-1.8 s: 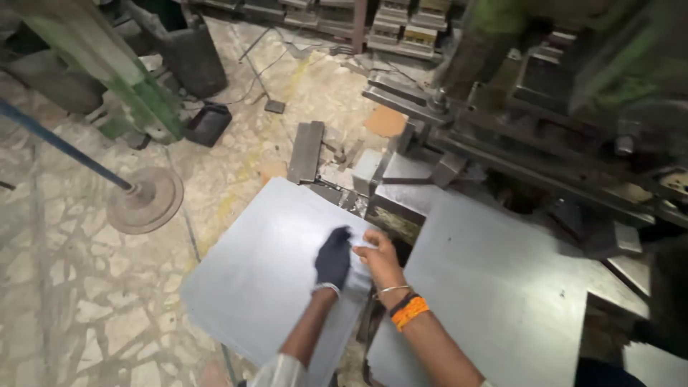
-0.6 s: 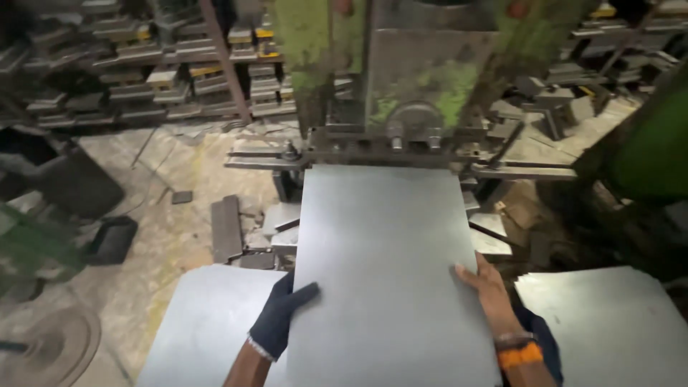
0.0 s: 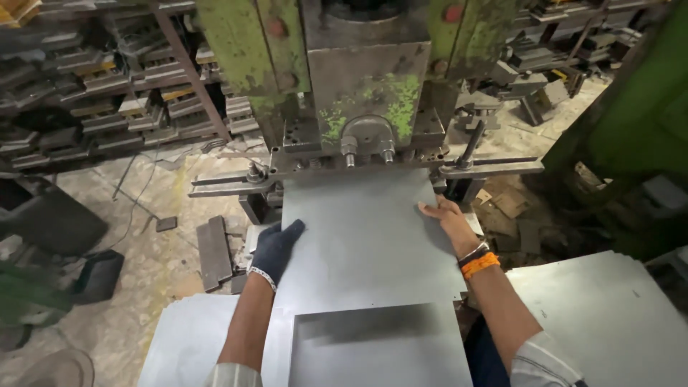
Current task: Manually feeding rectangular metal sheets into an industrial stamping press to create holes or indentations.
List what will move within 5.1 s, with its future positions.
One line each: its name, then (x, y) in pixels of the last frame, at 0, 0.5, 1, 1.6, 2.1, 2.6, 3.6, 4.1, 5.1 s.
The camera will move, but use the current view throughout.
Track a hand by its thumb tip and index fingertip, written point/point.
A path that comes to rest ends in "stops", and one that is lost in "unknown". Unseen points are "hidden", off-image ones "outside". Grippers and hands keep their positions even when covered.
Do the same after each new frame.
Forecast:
grey rectangular metal sheet: (368, 239) (365, 238) (361, 239) (350, 340) (344, 323) stops
grey rectangular metal sheet: (199, 344) (199, 344) (199, 344) (199, 344) (199, 344) outside outside outside outside
left hand: (303, 222)/(294, 223) (302, 224)/(294, 225) (301, 220)/(291, 218) (276, 333)/(264, 301) (191, 340)/(162, 326) (158, 363)/(134, 367) outside (216, 363)/(183, 345) (163, 353)/(135, 384)
right hand: (418, 209)/(422, 200) (416, 210)/(420, 207) (414, 208)/(417, 197) (412, 316)/(434, 286) (241, 354)/(239, 340) (259, 376)/(290, 352) outside outside/(274, 366) outside/(242, 366)

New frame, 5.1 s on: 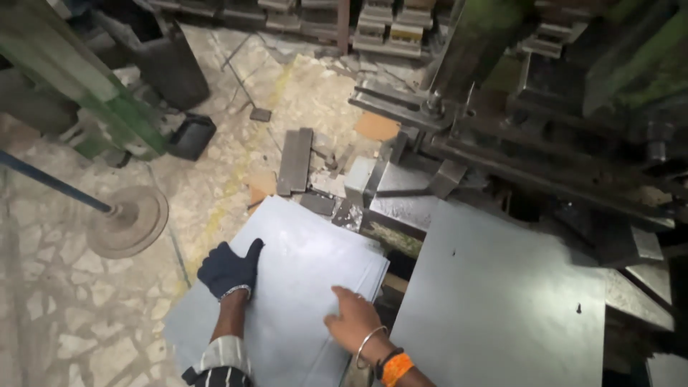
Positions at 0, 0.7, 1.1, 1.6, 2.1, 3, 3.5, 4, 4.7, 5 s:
grey rectangular metal sheet: (285, 296) (272, 295) (238, 280) (453, 283) (502, 229) (498, 228) (480, 222) (469, 315) (485, 299) (485, 299)
grey rectangular metal sheet: hidden hidden (343, 250) (343, 250) (343, 250) (343, 250) (343, 250) (343, 250) (265, 300) (258, 293)
left hand: (260, 241)/(227, 257) (231, 240)/(215, 254) (181, 220)/(172, 225) (363, 281)/(366, 249) (468, 184)/(442, 176) (464, 174)/(443, 170) (461, 169)/(440, 167) (428, 290)/(417, 252) (240, 245)/(203, 260) (217, 243)/(199, 246)
right hand: (333, 320)/(335, 291) (327, 351)/(329, 305) (316, 298)/(325, 274) (564, 324)/(570, 305) (607, 226)/(608, 216) (617, 219)/(623, 225) (590, 216)/(595, 206) (577, 346)/(595, 314) (354, 303)/(347, 277) (362, 304)/(349, 285)

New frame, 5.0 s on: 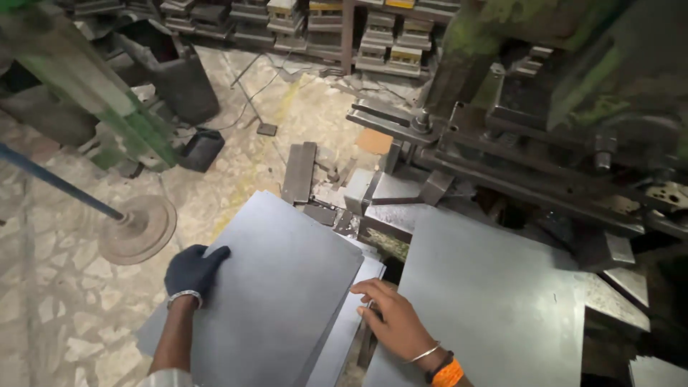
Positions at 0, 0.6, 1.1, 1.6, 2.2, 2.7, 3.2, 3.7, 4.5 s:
grey rectangular metal sheet: (263, 299) (255, 268) (352, 256) (522, 271) (514, 243) (515, 249) (518, 252) (485, 343) (485, 343)
grey rectangular metal sheet: (342, 333) (342, 333) (342, 333) (342, 333) (342, 333) (342, 333) (342, 333) (342, 333) (257, 310)
left hand: (226, 249)/(209, 252) (207, 201)/(191, 209) (259, 216)/(252, 234) (455, 258)/(445, 221) (471, 206)/(454, 197) (477, 204)/(460, 196) (490, 209)/(464, 199) (410, 278)/(402, 249) (217, 271)/(201, 291)
right hand: (363, 309)/(351, 291) (420, 291)/(412, 271) (460, 319)/(439, 302) (621, 273)/(607, 260) (616, 240)/(613, 240) (612, 235)/(610, 233) (618, 243)/(619, 233) (584, 339)/(626, 315) (320, 333)/(325, 329)

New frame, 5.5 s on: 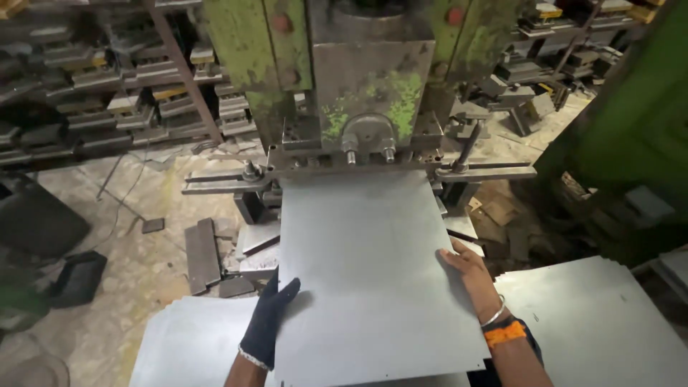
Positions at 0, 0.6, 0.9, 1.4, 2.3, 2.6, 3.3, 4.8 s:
grey rectangular metal sheet: (371, 274) (370, 243) (369, 240) (367, 242) (375, 331) (375, 338) stops
grey rectangular metal sheet: (196, 344) (196, 344) (196, 344) (196, 344) (196, 344) (196, 344) outside (371, 244)
left hand: (295, 286)/(291, 266) (301, 223)/(291, 222) (309, 217)/(299, 219) (297, 215)/(296, 214) (288, 329)/(281, 302) (221, 327)/(222, 312) outside (306, 236)/(295, 229)
right hand: (444, 255)/(437, 242) (420, 207)/(422, 205) (423, 203)/(423, 200) (427, 203)/(420, 196) (442, 316)/(452, 294) (393, 290)/(390, 272) outside/(236, 379) (431, 218)/(431, 211)

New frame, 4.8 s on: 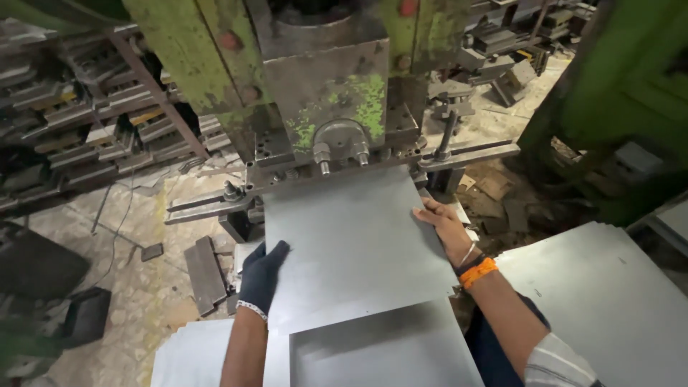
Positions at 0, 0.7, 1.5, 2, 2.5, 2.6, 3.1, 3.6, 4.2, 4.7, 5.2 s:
grey rectangular metal sheet: (353, 245) (354, 245) (356, 350) (358, 337) stops
grey rectangular metal sheet: (196, 357) (196, 357) (196, 357) (196, 357) (196, 357) (196, 357) outside outside (195, 384) (334, 307) (340, 253)
left hand: (286, 245)/(275, 238) (288, 238)/(277, 233) (273, 365)/(266, 334) (200, 370)/(174, 359) outside outside outside outside outside/(160, 385) (269, 322)/(272, 314) (277, 248)/(270, 244)
right hand: (411, 211)/(411, 203) (412, 209)/(410, 199) (425, 327)/(427, 297) outside/(225, 378) outside outside outside outside/(249, 379) (300, 298)/(294, 281) (412, 289)/(404, 265) (395, 219)/(398, 211)

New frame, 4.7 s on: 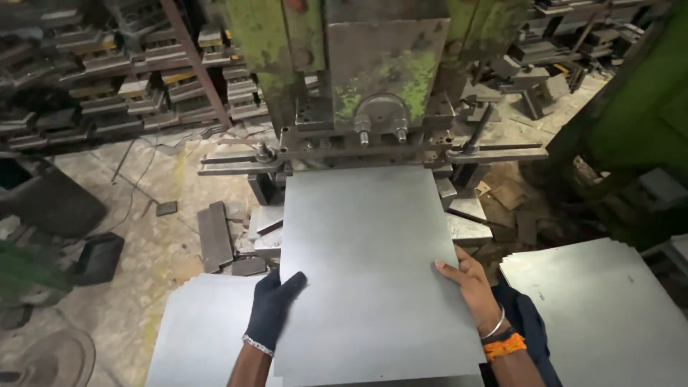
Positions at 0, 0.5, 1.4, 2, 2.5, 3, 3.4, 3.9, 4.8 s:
grey rectangular metal sheet: (371, 269) (373, 225) (367, 226) (368, 252) (357, 314) stops
grey rectangular metal sheet: (206, 333) (206, 333) (206, 333) (206, 333) (206, 333) (210, 384) (199, 384) outside outside
left hand: (299, 279)/(300, 274) (310, 214)/(301, 210) (306, 208)/(297, 209) (311, 239)/(299, 233) (262, 307)/(243, 282) (164, 358)/(128, 379) (172, 348)/(137, 346) (142, 362)/(126, 381) outside
right hand: (440, 267)/(433, 244) (426, 202)/(428, 196) (416, 195)/(421, 193) (429, 233)/(433, 217) (417, 291)/(420, 263) (242, 359)/(230, 346) (246, 361)/(238, 353) (241, 386)/(233, 379) outside

